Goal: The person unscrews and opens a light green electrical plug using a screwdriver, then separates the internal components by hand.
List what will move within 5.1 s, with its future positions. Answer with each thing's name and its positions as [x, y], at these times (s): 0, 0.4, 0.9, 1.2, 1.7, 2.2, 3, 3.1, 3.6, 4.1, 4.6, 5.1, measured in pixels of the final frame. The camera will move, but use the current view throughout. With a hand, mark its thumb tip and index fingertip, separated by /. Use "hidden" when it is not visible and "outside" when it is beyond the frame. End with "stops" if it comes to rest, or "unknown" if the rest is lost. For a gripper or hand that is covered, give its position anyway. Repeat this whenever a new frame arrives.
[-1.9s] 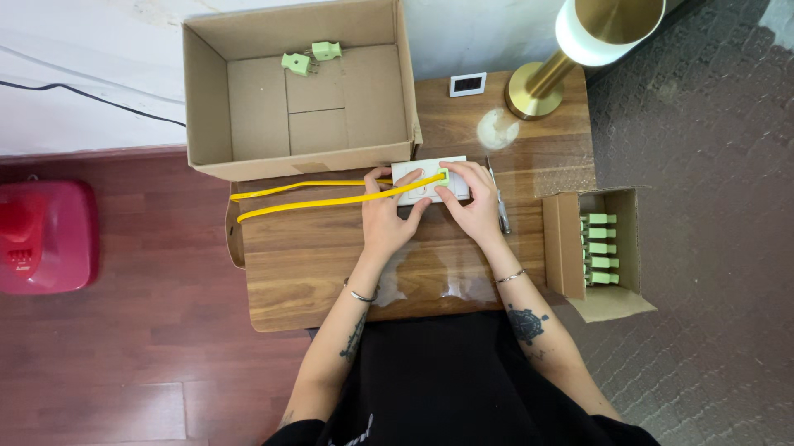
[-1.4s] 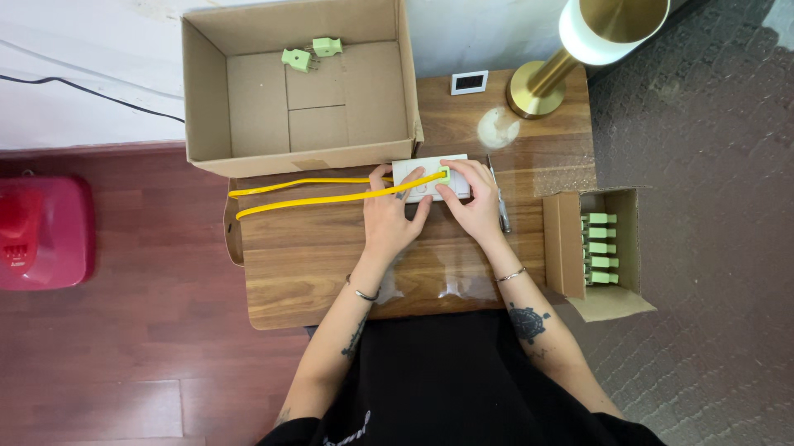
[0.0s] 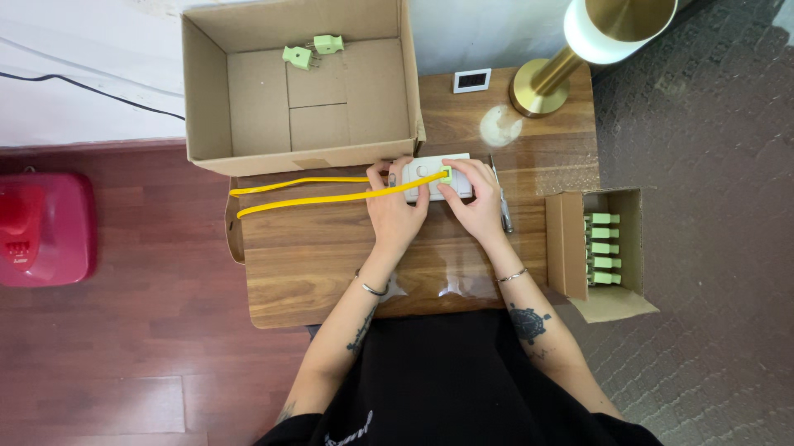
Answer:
light green electrical plug: [447, 175] [445, 174] [447, 176] [447, 175] [446, 175] [446, 178] [442, 225] stops
clear-handled screwdriver: [504, 207] [504, 207] [504, 207] [504, 207] [504, 207] [504, 207] [504, 207] [504, 207] [504, 207] [500, 194] [506, 198] [472, 218]
yellow cable: [335, 198] [335, 198] [335, 198] [335, 198] [335, 198] [338, 204] [330, 225] stops
left hand: [425, 186]/[411, 159] [430, 185]/[413, 161] [436, 196]/[421, 163] [437, 205]/[419, 164] [436, 204]/[420, 165] [436, 204]/[420, 167] [438, 259]/[435, 259] [440, 247]/[440, 245] [439, 234]/[441, 219] stops
right hand: [437, 184]/[444, 161] [437, 184]/[443, 162] [439, 186]/[444, 162] [441, 187]/[445, 163] [435, 184]/[437, 166] [433, 184]/[437, 169] [439, 236]/[443, 217] [442, 240]/[444, 221] [460, 228]/[461, 205] [495, 211]/[514, 210] [502, 205]/[519, 205] [459, 221]/[469, 215]

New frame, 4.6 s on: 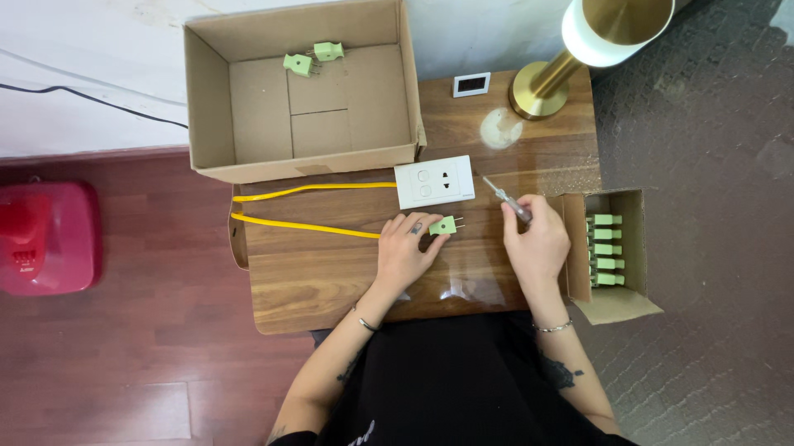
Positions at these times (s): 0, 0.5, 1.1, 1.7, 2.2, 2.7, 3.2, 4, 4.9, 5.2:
clear-handled screwdriver: [507, 201] [458, 208] [442, 178] [437, 170] [438, 173] [444, 194] [443, 227] [432, 206] [435, 213] [446, 215]
right hand: [503, 208]/[520, 208] [460, 225]/[470, 218] [448, 218]/[459, 213] [443, 218]/[453, 211] [445, 218]/[451, 213] [462, 218]/[450, 212] [445, 220]/[452, 211] [443, 219]/[454, 210] [448, 225]/[439, 228] [453, 227]/[448, 206]

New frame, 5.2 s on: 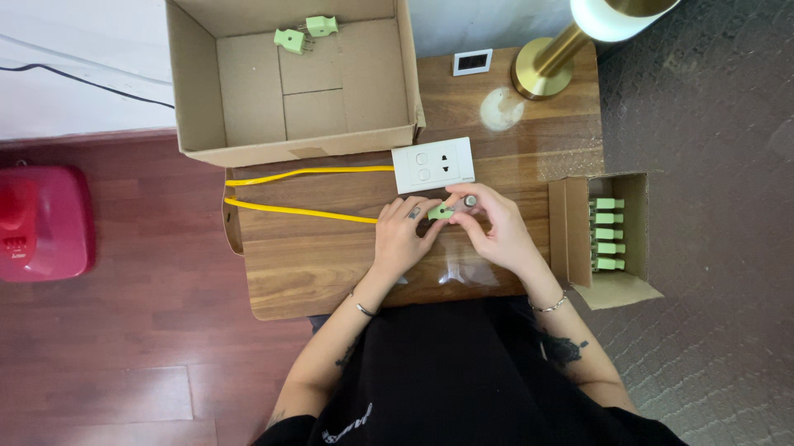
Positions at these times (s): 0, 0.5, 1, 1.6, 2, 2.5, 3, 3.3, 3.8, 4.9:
clear-handled screwdriver: [463, 204] [455, 205] [448, 212] [458, 210] [453, 207] [447, 214] [456, 217] [450, 208] [451, 212] [449, 214]
right hand: [453, 212]/[448, 190] [457, 205]/[438, 198] [435, 221]/[436, 210] [440, 217]/[448, 206] [448, 214]/[438, 191] [448, 216]/[433, 206] [434, 227]/[449, 210] [447, 211]/[437, 204] [432, 221]/[442, 205] [433, 220]/[443, 209]

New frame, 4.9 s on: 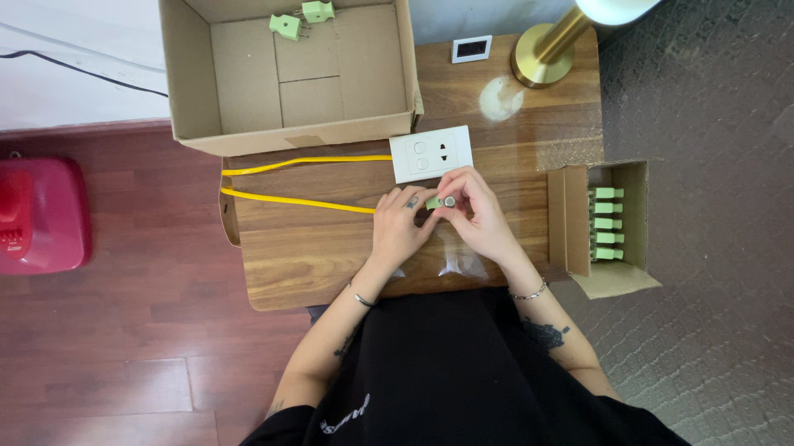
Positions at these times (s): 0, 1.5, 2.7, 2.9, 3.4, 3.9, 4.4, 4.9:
clear-handled screwdriver: [448, 202] [451, 198] [518, 178] [508, 164] stops
right hand: [432, 208]/[442, 197] [436, 205]/[443, 190] [508, 175]/[514, 172] [508, 180]/[511, 177] [507, 178]/[504, 173] [464, 199]/[457, 194] stops

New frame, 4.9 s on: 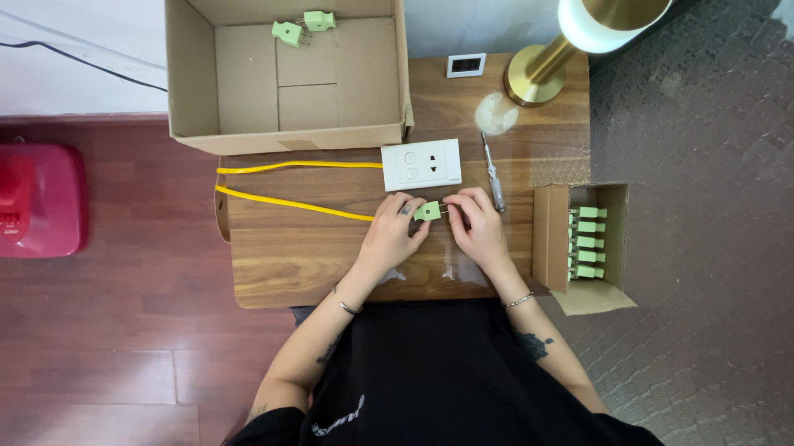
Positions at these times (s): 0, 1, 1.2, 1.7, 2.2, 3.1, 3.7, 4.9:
left hand: [426, 221]/[425, 202] [424, 235]/[425, 216] [422, 239]/[424, 219] [417, 239]/[419, 214] [407, 230]/[406, 226] stops
right hand: [451, 206]/[445, 202] [453, 205]/[447, 200] [439, 221]/[437, 212] [428, 231]/[430, 217] [426, 233]/[427, 217] [444, 204]/[442, 192] [442, 205]/[434, 195] [441, 207]/[431, 205]

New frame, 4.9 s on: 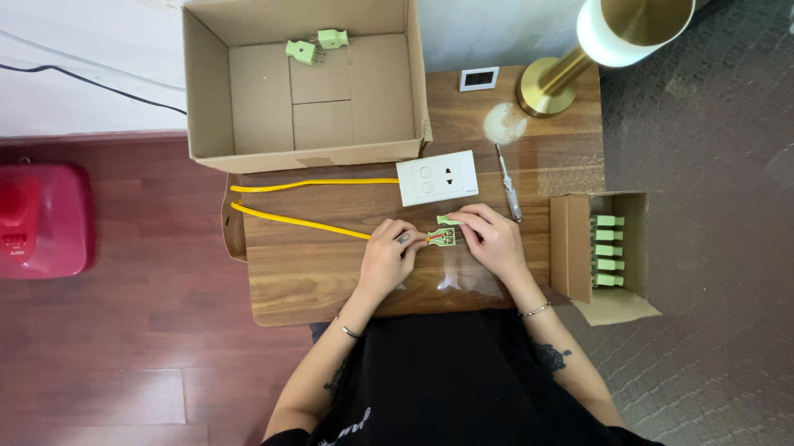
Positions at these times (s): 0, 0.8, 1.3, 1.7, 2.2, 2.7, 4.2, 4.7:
light green plug cover: [449, 221] [460, 209] [464, 213] stops
right hand: [460, 220]/[450, 219] [469, 217]/[466, 212] [471, 221]/[470, 216] [466, 223]/[468, 216] [458, 233]/[458, 234] [463, 231]/[462, 233] [460, 241]/[460, 244] [470, 229]/[470, 233]

